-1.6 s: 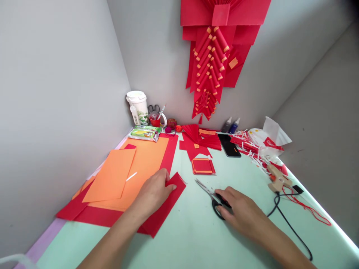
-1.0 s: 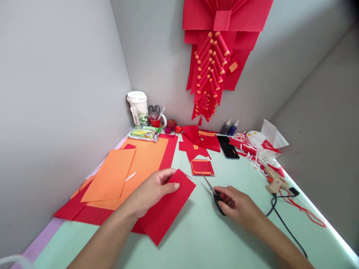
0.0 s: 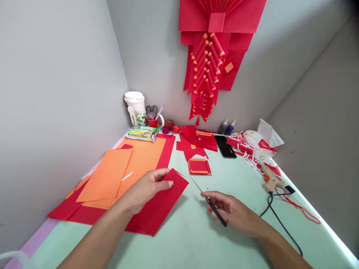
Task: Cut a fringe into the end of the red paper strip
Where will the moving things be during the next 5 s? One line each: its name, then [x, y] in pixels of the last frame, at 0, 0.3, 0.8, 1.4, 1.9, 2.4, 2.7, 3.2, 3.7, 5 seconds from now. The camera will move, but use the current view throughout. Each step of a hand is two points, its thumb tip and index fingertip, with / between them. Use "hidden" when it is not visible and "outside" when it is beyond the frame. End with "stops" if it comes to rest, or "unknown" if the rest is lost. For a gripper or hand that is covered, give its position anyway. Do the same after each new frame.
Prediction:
left hand: [176, 181]/[175, 171] [177, 182]/[178, 177] [175, 184]/[177, 180] [180, 181]/[183, 178] [181, 185]/[184, 179] [181, 185]/[182, 179] [181, 187]/[184, 181] [181, 188]/[185, 181] [180, 189]/[185, 181] [181, 183]/[182, 180]

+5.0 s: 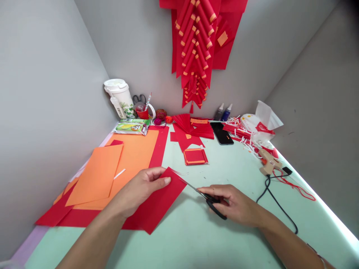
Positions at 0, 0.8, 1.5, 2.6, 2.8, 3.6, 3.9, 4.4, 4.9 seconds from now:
red paper strip: [159, 200] [158, 201] [160, 202] [162, 205] [164, 208] [164, 209] [164, 212] stops
left hand: [173, 179]/[175, 175] [174, 177]/[177, 181] [174, 177]/[178, 178] [174, 180]/[178, 179] [177, 182]/[182, 185] [178, 181]/[180, 192] [179, 183]/[182, 194] [180, 183]/[183, 194] [179, 184]/[181, 197]

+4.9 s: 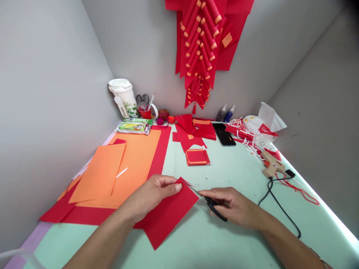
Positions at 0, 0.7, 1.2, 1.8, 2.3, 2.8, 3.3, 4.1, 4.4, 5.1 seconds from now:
red paper strip: [168, 211] [166, 211] [158, 197] [159, 199] [159, 199] [160, 199] [160, 199] [160, 199] [161, 200] [162, 201]
left hand: [182, 184]/[183, 197] [182, 182]/[182, 194] [170, 175]/[168, 183] [173, 172]/[174, 182] [173, 172]/[174, 182] [173, 174]/[174, 183] [172, 173]/[175, 182] [173, 175]/[175, 183] [174, 174]/[175, 184] [175, 174]/[178, 184]

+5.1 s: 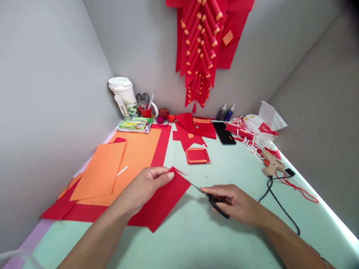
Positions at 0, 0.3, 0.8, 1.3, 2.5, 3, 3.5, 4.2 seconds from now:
red paper strip: [162, 199] [163, 200] [164, 202] [166, 206] [168, 208] [168, 210] stops
left hand: [175, 172]/[178, 182] [177, 174]/[178, 184] [178, 177]/[180, 185] [180, 177]/[182, 189] [182, 179]/[185, 190] [185, 181]/[186, 193] stops
right hand: [216, 207]/[198, 189] [215, 208]/[197, 191] [215, 207]/[197, 189] [215, 209]/[197, 191] [214, 208]/[196, 190] [213, 209]/[195, 191] [212, 208]/[196, 191] [212, 214]/[197, 198]

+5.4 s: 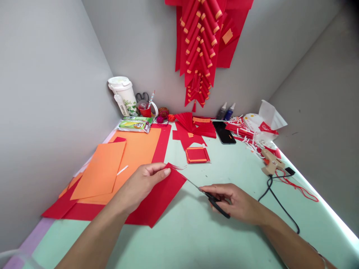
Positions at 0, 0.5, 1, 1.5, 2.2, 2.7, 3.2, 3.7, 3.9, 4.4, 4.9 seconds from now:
red paper strip: [159, 194] [160, 195] [161, 195] [160, 194] [161, 198] [161, 198] [163, 199] [164, 202] [165, 203] [166, 201] [168, 203]
left hand: [172, 168]/[176, 169] [173, 169]/[177, 171] [172, 169]/[177, 167] [174, 169]/[175, 176] [175, 173]/[177, 180] [174, 174]/[176, 179] [176, 174]/[176, 183] [178, 177]/[179, 183] [180, 179]/[181, 184] [178, 176]/[178, 187] [180, 178]/[179, 191]

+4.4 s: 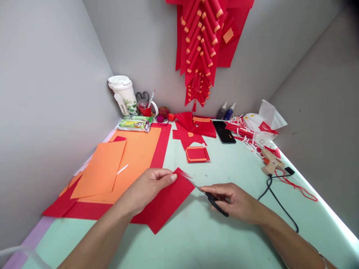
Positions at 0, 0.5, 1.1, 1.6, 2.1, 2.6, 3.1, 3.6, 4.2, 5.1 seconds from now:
red paper strip: [165, 200] [168, 202] [168, 203] [169, 203] [167, 204] [163, 196] stops
left hand: [178, 175]/[177, 186] [180, 177]/[179, 190] [180, 177]/[178, 191] [182, 177]/[180, 192] [181, 178]/[182, 185] [175, 170]/[174, 177] [170, 168]/[170, 174] [171, 168]/[173, 173] [170, 172]/[172, 174] [172, 171]/[172, 177]

